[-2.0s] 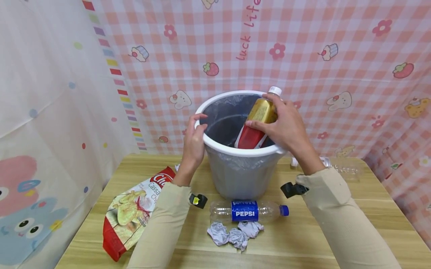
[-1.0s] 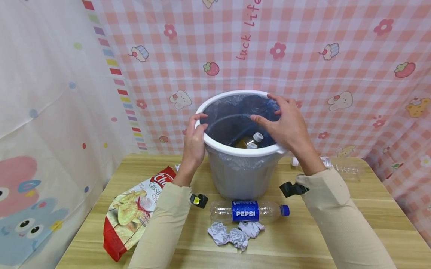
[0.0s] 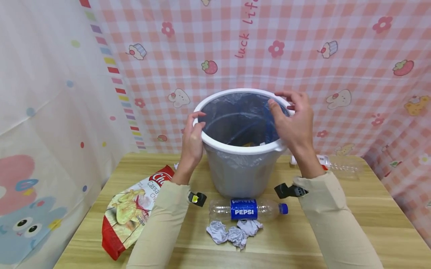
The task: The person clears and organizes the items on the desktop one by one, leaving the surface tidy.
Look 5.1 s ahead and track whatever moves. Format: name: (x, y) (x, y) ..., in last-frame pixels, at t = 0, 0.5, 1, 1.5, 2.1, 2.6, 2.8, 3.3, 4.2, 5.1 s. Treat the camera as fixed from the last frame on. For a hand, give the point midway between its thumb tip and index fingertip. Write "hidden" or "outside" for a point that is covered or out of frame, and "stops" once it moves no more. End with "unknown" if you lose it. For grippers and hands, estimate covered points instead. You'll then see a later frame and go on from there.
clear water bottle with white cap: (328, 164) (328, 164) (328, 164) (328, 164) (328, 164) (328, 164) (328, 164) (328, 164) (316, 167) (315, 171)
right hand: (269, 99) (282, 104) (309, 116) (334, 132) (351, 147) (350, 154) (350, 156) (344, 160) (333, 165) (333, 168)

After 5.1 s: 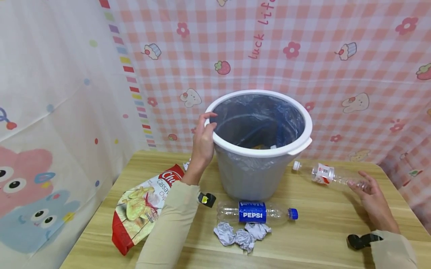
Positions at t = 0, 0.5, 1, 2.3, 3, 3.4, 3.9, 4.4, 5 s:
clear water bottle with white cap: (331, 176) (331, 176) (332, 178) (348, 161) (358, 148) (362, 140) (362, 131) (358, 121) (350, 112)
right hand: (346, 174) (346, 175) (348, 176) (367, 165) (378, 154) (385, 147) (387, 138) (386, 129) (379, 119)

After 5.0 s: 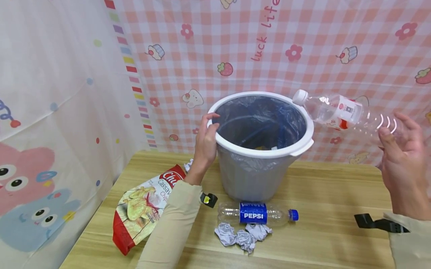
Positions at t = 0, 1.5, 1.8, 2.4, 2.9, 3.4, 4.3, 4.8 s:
clear water bottle with white cap: (352, 114) (303, 107) (295, 107) (276, 112) (263, 117) (260, 122) (262, 140) (262, 140)
right hand: (379, 122) (329, 102) (318, 102) (296, 103) (278, 107) (276, 110) (278, 108) (295, 111)

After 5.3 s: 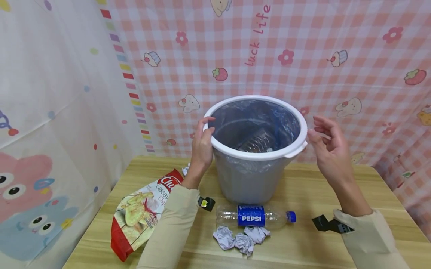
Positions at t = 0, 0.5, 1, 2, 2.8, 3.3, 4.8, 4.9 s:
right hand: (306, 125) (313, 139) (310, 158) (291, 188) (285, 194) (280, 197) (270, 208) (270, 208)

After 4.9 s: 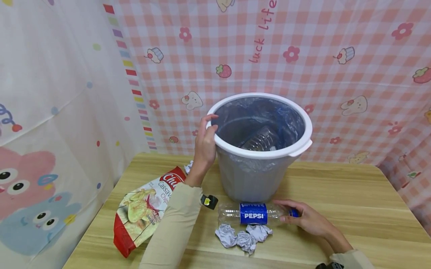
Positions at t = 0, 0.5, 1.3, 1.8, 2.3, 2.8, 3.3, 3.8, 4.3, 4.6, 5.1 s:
Pepsi bottle with blue label: (257, 214) (256, 213) (258, 211) (263, 211) (269, 207) (270, 206) (273, 205) (279, 201) (282, 198) (281, 195) (287, 184)
right hand: (273, 206) (272, 205) (275, 203) (280, 202) (287, 198) (289, 197) (294, 194) (301, 187) (306, 183) (306, 179) (314, 169)

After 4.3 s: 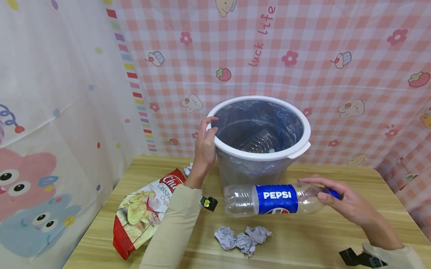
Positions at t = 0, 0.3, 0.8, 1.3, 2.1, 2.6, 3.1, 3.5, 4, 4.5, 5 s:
Pepsi bottle with blue label: (281, 200) (280, 196) (286, 186) (295, 170) (299, 130) (288, 120) (279, 118) (268, 119) (261, 124) (254, 129) (255, 133)
right hand: (304, 185) (305, 180) (313, 170) (324, 159) (330, 129) (314, 119) (301, 116) (288, 117) (275, 120) (263, 124) (262, 131)

